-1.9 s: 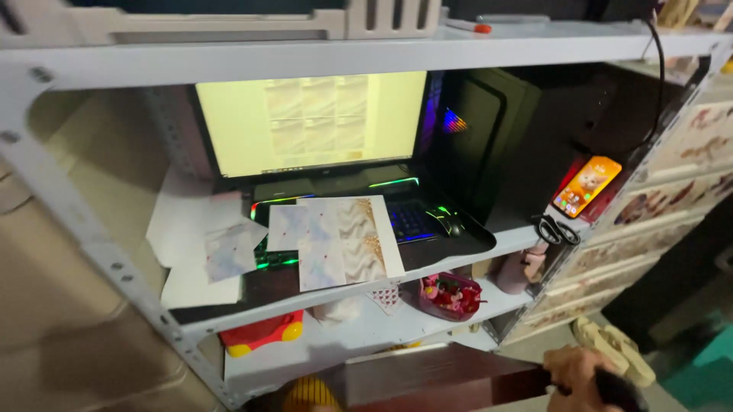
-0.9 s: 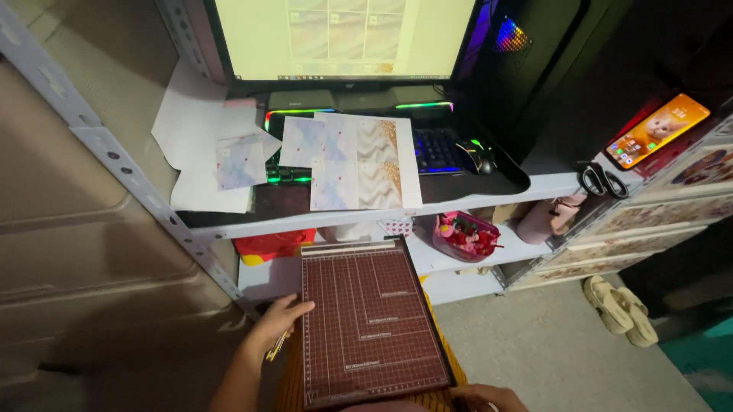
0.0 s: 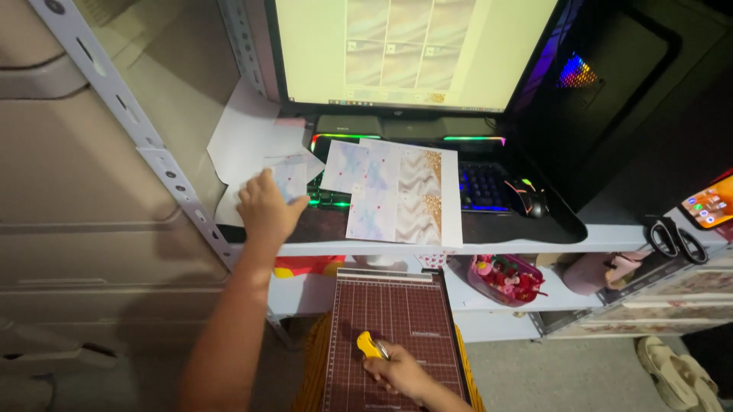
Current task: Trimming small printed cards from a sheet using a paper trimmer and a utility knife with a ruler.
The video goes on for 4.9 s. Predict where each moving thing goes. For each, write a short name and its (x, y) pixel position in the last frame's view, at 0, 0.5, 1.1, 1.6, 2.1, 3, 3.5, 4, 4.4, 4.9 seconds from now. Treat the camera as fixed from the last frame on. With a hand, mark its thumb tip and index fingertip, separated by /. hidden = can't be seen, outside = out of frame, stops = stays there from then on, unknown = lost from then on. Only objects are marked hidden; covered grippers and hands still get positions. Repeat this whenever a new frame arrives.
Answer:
yellow utility knife: (371, 347) (371, 353) (374, 350) (449, 290) (460, 302) (460, 312) (462, 310) (460, 313) (461, 314) (461, 325)
pastel printed card: (287, 179) (285, 175) (277, 189) (389, 299) (401, 323) (400, 310) (404, 310) (402, 314) (403, 316) (419, 348)
clear plastic sleeve: hidden (280, 168) (282, 183) (404, 288) (403, 314) (409, 310) (409, 312) (407, 315) (396, 314) (298, 216)
left hand: (306, 199)/(267, 171) (298, 206)/(278, 179) (273, 193)/(275, 196) (346, 303)/(351, 297) (362, 310)/(368, 306) (380, 317)/(379, 301) (365, 313)/(364, 323) (358, 309)/(361, 318) (350, 310)/(352, 319) (267, 195)/(264, 200)
right hand: (364, 362)/(369, 363) (361, 369)/(365, 364) (363, 368)/(369, 364) (437, 291)/(428, 292) (435, 313)/(440, 310) (438, 315)/(443, 321) (438, 314)/(444, 319) (436, 316)/(443, 323) (437, 317)/(443, 321) (446, 338)/(449, 339)

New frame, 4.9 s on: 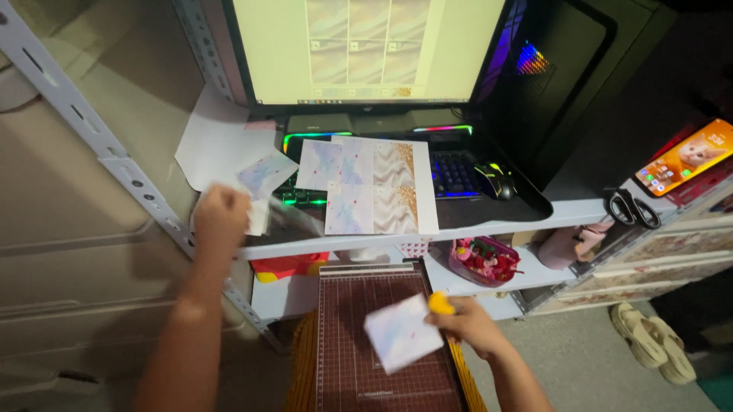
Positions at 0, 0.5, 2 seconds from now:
yellow utility knife: (441, 306) (384, 319) (398, 357)
pastel printed card: (403, 332) (385, 362) (386, 371)
clear plastic sleeve: (273, 215) (295, 211) (295, 211)
left hand: (240, 196)/(236, 202) (314, 251)/(318, 264) (400, 354)/(394, 338)
right hand: (428, 320)/(431, 320) (388, 334)/(397, 328) (400, 343)/(383, 348)

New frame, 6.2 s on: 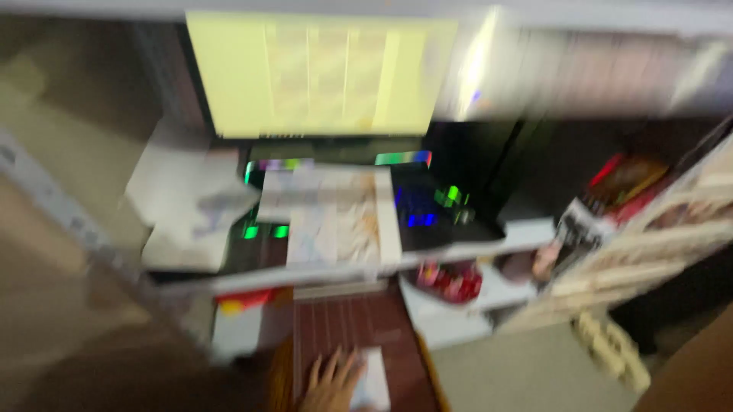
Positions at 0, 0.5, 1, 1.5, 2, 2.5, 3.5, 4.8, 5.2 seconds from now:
brown gridded paper trimmer: (357, 349) (343, 370) (351, 368) (364, 367) (354, 373) stops
yellow utility knife: hidden (483, 392) outside (461, 391) (452, 406) (451, 403) (449, 405) outside outside
pastel printed card: (369, 380) (349, 397) (349, 397) (349, 397) (349, 397) (348, 367) (350, 370) (380, 388) (381, 378)
steel ruler: hidden (400, 381) outside (402, 410) outside outside (378, 406) (468, 378) (438, 399)
left hand: (371, 397)/(365, 355) (307, 382)/(272, 358) (317, 400)/(279, 358) (326, 390)/(302, 368) outside/(310, 374) (349, 399)/(353, 364) outside/(349, 381) (358, 402)/(386, 389) (385, 397)/(384, 364)

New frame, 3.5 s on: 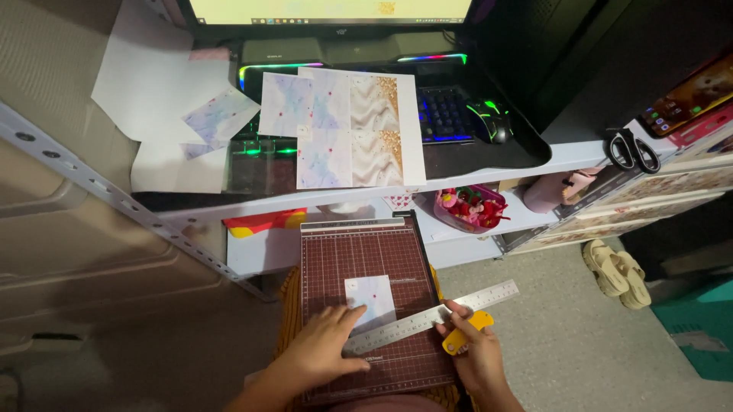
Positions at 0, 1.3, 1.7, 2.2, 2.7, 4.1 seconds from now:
yellow utility knife: (466, 332) (513, 342) (480, 354) (483, 346) (480, 347) (463, 358)
pastel printed card: (370, 303) (400, 318) (400, 308) (389, 303) stops
steel ruler: (395, 331) (484, 306) (453, 324) (452, 307) (450, 308) (426, 301)
left hand: (367, 368)/(366, 309) (376, 328)/(404, 317) (402, 324)/(401, 292) (394, 321)/(391, 288) stops
right hand: (453, 314)/(450, 304) (483, 341)/(512, 356) (451, 353)/(481, 368) (454, 346)/(478, 358) (451, 347)/(473, 360) (437, 361)/(460, 368)

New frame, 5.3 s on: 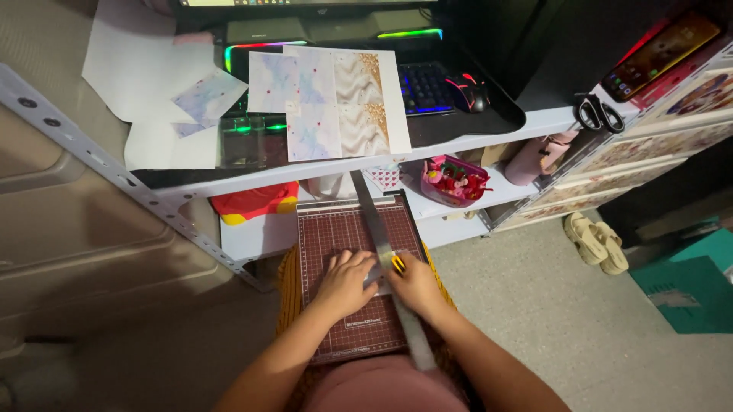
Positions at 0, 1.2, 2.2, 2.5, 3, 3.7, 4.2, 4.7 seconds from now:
brown gridded paper trimmer: (357, 272) (357, 272) (374, 259) stops
yellow utility knife: (397, 264) (493, 356) (499, 302) (515, 313) (494, 331) (487, 348) (470, 360) (462, 365)
pastel printed card: (374, 276) (374, 276) (392, 256) stops
steel ruler: (389, 269) (437, 308) (475, 296) (481, 283) (456, 308) (438, 302) (414, 314) (413, 311)
left hand: (375, 286)/(375, 264) (383, 279)/(378, 259) (397, 262)/(386, 248) (394, 261)/(385, 252) (396, 262)/(386, 254) (378, 264)/(380, 250) (377, 261)/(375, 243) (394, 267)/(376, 243)
right hand: (386, 272)/(393, 267) (485, 365)/(473, 352) (488, 311)/(486, 309) (497, 317)/(503, 323) (478, 335)/(472, 333) (469, 348)/(466, 347) (454, 362)/(449, 363) (446, 365)/(442, 365)

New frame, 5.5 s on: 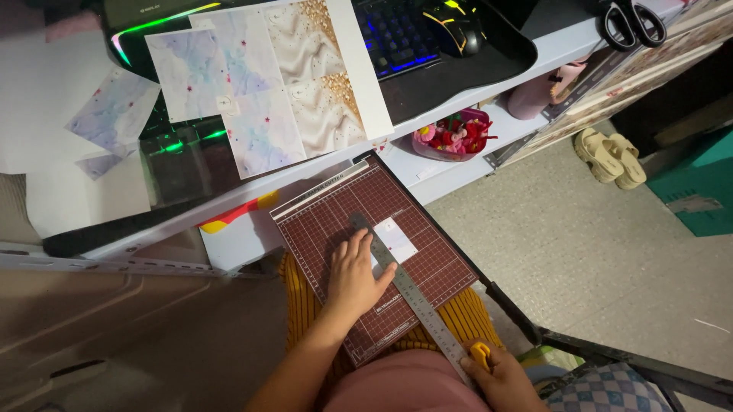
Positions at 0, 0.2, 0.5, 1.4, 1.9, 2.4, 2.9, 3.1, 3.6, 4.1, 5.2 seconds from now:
yellow utility knife: (481, 356) (482, 356) (482, 356) (482, 356) (481, 354) (479, 357) (478, 356) (477, 356) (469, 346) (471, 351) (469, 352)

